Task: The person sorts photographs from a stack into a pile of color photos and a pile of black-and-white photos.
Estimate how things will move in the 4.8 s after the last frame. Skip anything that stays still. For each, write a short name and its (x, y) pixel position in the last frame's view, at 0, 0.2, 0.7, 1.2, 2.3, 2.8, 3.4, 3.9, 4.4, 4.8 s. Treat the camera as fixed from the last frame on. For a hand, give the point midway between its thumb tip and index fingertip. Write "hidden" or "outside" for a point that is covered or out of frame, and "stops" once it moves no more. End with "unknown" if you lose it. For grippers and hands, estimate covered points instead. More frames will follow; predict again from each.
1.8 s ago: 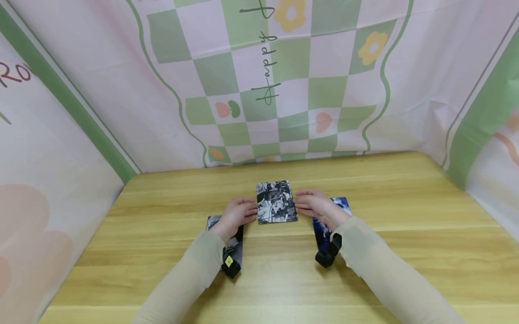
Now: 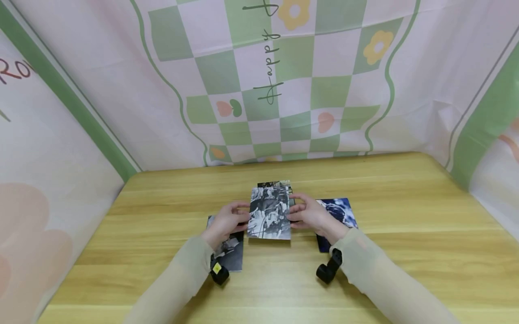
black-and-white photo of a busy scene: (269, 213) (266, 215) (247, 225) (232, 233) (222, 239) stops
left hand: (261, 210) (258, 213) (239, 223) (224, 231) (214, 240) (214, 240) (212, 237) (215, 224) (239, 212) (263, 206)
right hand: (299, 205) (296, 206) (279, 214) (263, 222) (252, 230) (254, 231) (258, 224) (264, 218) (279, 209) (293, 199)

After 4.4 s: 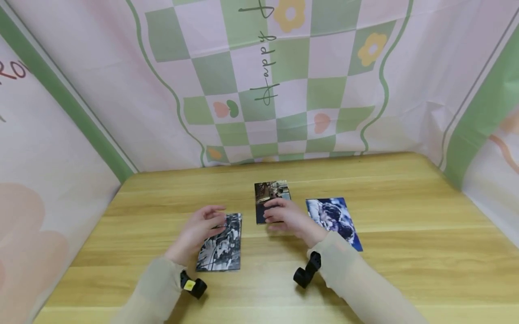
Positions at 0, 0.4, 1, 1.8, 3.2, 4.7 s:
color photo of a waterfront: (274, 199) (274, 199) (274, 199) (274, 199) (275, 200) (300, 212)
left hand: (236, 212) (260, 206) (268, 199) (268, 200) (266, 202) (290, 215)
right hand: (276, 208) (290, 199) (302, 193) (304, 195) (301, 198) (326, 207)

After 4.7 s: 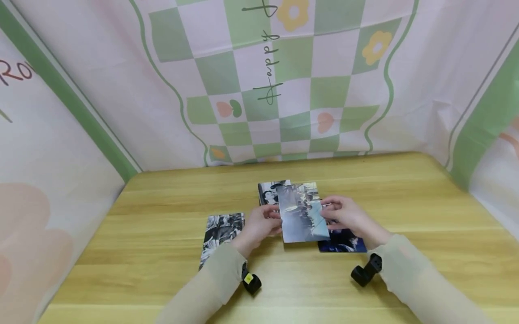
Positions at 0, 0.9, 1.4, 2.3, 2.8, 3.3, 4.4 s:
color photo of a waterfront: (303, 212) (332, 222) (338, 223) (339, 224) (338, 224) (335, 227) (335, 227)
left hand: (293, 215) (320, 224) (323, 226) (324, 225) (325, 226) (325, 224) (301, 214)
right hand: (330, 208) (360, 219) (365, 220) (366, 220) (367, 220) (366, 219) (332, 206)

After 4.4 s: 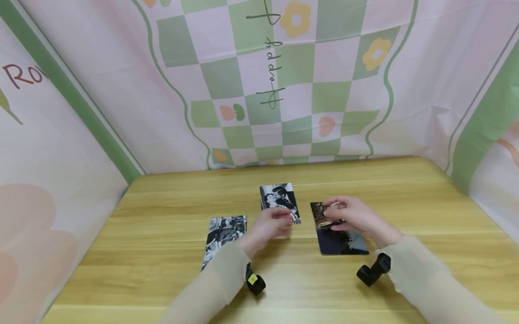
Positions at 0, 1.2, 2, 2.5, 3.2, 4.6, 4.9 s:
black-and-white photo of a couple: (280, 202) (280, 202) (280, 202) (279, 204) (275, 202) (233, 233) (226, 239)
left hand: (303, 216) (269, 203) (268, 201) (269, 201) (270, 202) (224, 234) (220, 241)
right hand: (333, 208) (311, 196) (305, 196) (308, 197) (302, 199) (260, 229) (255, 235)

